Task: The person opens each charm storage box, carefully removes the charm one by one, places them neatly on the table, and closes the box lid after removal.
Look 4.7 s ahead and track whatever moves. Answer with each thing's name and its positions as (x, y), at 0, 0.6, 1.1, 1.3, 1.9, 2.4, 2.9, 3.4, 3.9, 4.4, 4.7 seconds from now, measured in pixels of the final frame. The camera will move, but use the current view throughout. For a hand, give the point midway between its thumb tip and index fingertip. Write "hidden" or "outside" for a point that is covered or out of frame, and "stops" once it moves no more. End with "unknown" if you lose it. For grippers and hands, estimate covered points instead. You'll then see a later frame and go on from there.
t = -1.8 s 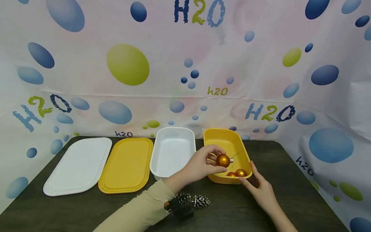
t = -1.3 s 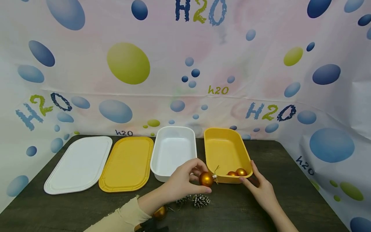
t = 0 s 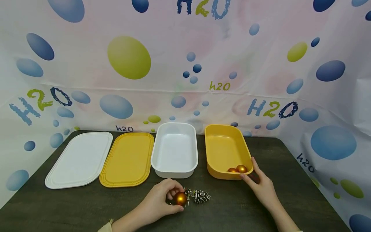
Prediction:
gold ball ornament: (180, 199) (180, 204) (179, 204) stops
left hand: (184, 202) (183, 207) (183, 208) (183, 209) (181, 210) (181, 202) (182, 171) (204, 159) (229, 158) (236, 160) (236, 165)

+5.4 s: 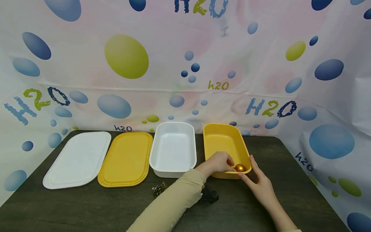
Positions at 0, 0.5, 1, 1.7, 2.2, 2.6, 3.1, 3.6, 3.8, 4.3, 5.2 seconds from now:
gold ball ornament: (231, 168) (231, 168) (232, 158) (216, 164) (208, 179) (203, 191) (199, 195) (198, 200) (197, 201) (196, 202) (194, 206)
left hand: (234, 170) (234, 169) (234, 156) (218, 162) (209, 182) (206, 193) (200, 199) (200, 204) (199, 206) (198, 206) (196, 210)

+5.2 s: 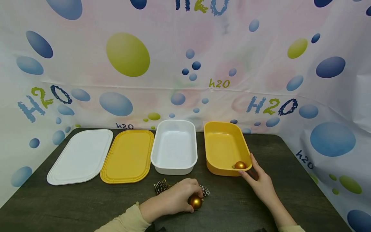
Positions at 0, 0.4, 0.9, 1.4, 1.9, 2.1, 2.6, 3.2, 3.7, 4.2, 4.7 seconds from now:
left hand: (197, 207) (197, 207) (197, 207) (203, 188) (216, 169) (222, 165) (238, 161) (243, 156) (244, 161) (240, 166) (241, 162)

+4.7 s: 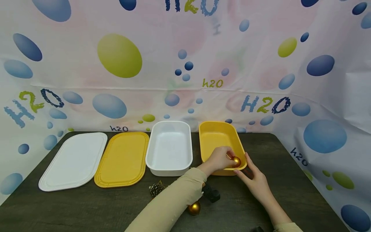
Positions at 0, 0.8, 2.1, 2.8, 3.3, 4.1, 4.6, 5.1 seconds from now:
gold ball ornament: (235, 162) (222, 167) (210, 203) (208, 205) stops
left hand: (236, 161) (223, 167) (211, 205) (210, 201) (169, 172) (117, 161) (100, 167) (90, 176)
right hand: (241, 161) (241, 161) (241, 161) (241, 161) (237, 160) (191, 163) (186, 161) (185, 160)

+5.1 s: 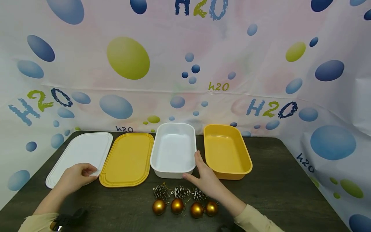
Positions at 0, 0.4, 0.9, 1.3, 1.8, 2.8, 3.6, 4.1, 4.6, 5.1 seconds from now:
white box lid: (80, 160) (80, 160) (77, 152) (85, 148) (96, 134) (142, 129) (161, 137) (168, 139) (171, 143) (172, 146)
left hand: (95, 175) (96, 178) (89, 167) (83, 161) (77, 152) (112, 152) (134, 156) (143, 152) (148, 152) (151, 152)

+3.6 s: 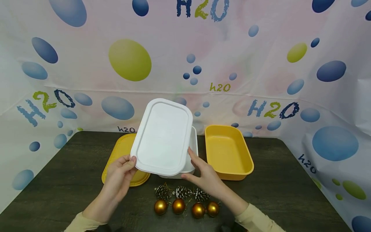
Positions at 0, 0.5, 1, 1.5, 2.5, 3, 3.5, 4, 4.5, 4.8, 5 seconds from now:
white box lid: (162, 137) (170, 139) (173, 143) (174, 146) stops
left hand: (136, 156) (144, 152) (150, 152) (153, 153) (153, 155) (154, 156) unknown
right hand: (185, 162) (191, 156) (193, 156) (193, 157) (193, 160) stops

